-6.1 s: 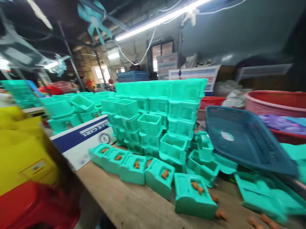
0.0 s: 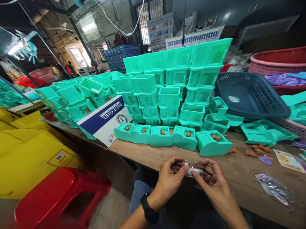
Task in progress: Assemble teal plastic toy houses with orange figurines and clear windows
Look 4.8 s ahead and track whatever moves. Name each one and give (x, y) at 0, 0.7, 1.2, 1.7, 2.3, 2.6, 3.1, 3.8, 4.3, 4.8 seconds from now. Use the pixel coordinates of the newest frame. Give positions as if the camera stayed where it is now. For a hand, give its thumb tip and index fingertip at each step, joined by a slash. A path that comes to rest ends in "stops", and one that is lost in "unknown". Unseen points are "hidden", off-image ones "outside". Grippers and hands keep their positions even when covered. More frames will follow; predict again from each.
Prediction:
teal toy house with orange figurine: (213, 143) (213, 143) (223, 143) (223, 149) (221, 172) (222, 172) (225, 179) (224, 179) (219, 179) (216, 173)
clear plastic window: (194, 170) (243, 171) (245, 167) (253, 171) (242, 174) (241, 175) (240, 172) (238, 172) (232, 169) (219, 167)
left hand: (195, 167)/(187, 164) (244, 166)/(225, 169) (225, 150)/(222, 141) (218, 154)/(219, 140) (242, 201)/(229, 155) (250, 197)/(232, 157) (231, 174)/(233, 168) (214, 170)/(224, 166) (227, 159)/(226, 157) (215, 162)/(218, 155)
right hand: (193, 169)/(200, 164) (226, 177)/(239, 166) (240, 168)/(241, 160) (245, 174)/(244, 164) (235, 180)/(232, 165) (238, 183)/(232, 165) (234, 180)/(229, 165) (234, 183)/(227, 164) (229, 179)/(224, 155) (222, 167)/(222, 159)

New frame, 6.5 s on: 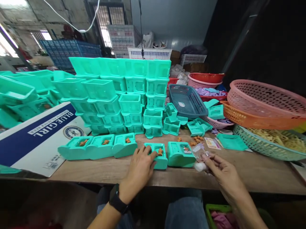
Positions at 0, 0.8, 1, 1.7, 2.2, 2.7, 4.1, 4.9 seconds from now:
teal toy house with orange figurine: (157, 156) (155, 169) (155, 170) (159, 169) (158, 167) (158, 166) (155, 167) (160, 162)
clear plastic window: (200, 158) (169, 166) (167, 167) (164, 163) (167, 158) (165, 159) (157, 160) (160, 157)
left hand: (152, 161)/(157, 156) (151, 181)/(153, 155) (161, 184)/(156, 156) (169, 176)/(161, 160) (164, 181)/(157, 153) (164, 180)/(157, 157) (161, 178)/(157, 152) (158, 167)/(163, 158)
right hand: (200, 155)/(198, 157) (167, 160)/(167, 160) (160, 159)/(163, 162) (162, 172)/(162, 157) (164, 162)/(164, 153) (162, 164)/(161, 152) (154, 168)/(151, 156) (191, 164)/(187, 162)

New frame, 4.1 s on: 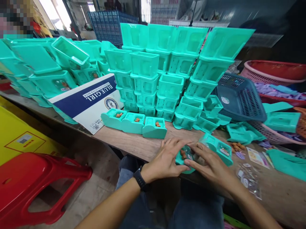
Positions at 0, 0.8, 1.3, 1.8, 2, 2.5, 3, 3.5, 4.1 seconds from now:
teal toy house with orange figurine: (185, 159) (189, 156) (197, 143) stops
teal toy house with orange figurine: (154, 128) (154, 128) (154, 128) (164, 148) (167, 159) (169, 160) (172, 160) (172, 161) (173, 157)
clear plastic window: (189, 153) (192, 151) (204, 140) stops
clear plastic window: hidden hidden hidden (228, 181) (191, 162) (181, 156) (179, 152) (180, 157) (178, 152)
left hand: (191, 172)/(192, 145) (186, 160)/(196, 153) (184, 146)/(192, 131) (160, 154)/(168, 133) (160, 168)/(170, 144) (179, 172)/(175, 146) (187, 165)/(177, 148) (180, 152)/(175, 152) (186, 160)/(174, 152)
right hand: (187, 160)/(182, 147) (230, 172)/(222, 168) unknown

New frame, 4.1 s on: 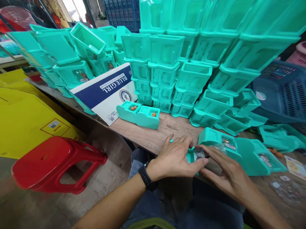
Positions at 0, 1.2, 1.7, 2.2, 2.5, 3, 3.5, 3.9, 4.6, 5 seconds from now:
teal toy house with orange figurine: (192, 158) (182, 150) (193, 132) (191, 130) stops
teal toy house with orange figurine: (149, 117) (149, 117) (149, 117) (153, 121) (165, 142) (168, 144) (168, 144) (172, 144) (178, 152) (179, 155)
clear plastic window: (200, 153) (186, 148) (196, 128) stops
clear plastic window: hidden hidden (276, 189) (239, 180) (216, 174) (205, 171) (198, 166) (200, 152) (192, 149) (192, 151)
left hand: (208, 163)/(193, 152) (179, 157)/(186, 150) (188, 135)/(195, 125) (156, 128)/(160, 119) (166, 149)/(172, 135) (201, 169)/(204, 167) (195, 174)/(201, 178) (177, 159)/(174, 129) (182, 169)/(182, 141) (182, 167)/(197, 145)
right hand: (201, 164)/(197, 146) (258, 184)/(250, 174) (278, 200)/(266, 191) unknown

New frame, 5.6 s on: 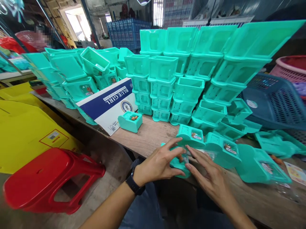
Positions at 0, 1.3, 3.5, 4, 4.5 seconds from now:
teal toy house with orange figurine: (179, 162) (175, 160) (162, 130) stops
teal toy house with orange figurine: (131, 122) (131, 122) (145, 152) (175, 161) (177, 163)
clear plastic window: (185, 158) (180, 158) (168, 126) stops
clear plastic window: (287, 193) (287, 193) hidden (194, 164) (192, 165)
left hand: (185, 177)/(188, 156) (182, 169)/(182, 163) (151, 159)/(144, 141) (183, 178)/(174, 145) (188, 185)/(185, 149)
right hand: (185, 164)/(183, 147) (180, 163)/(175, 151) unknown

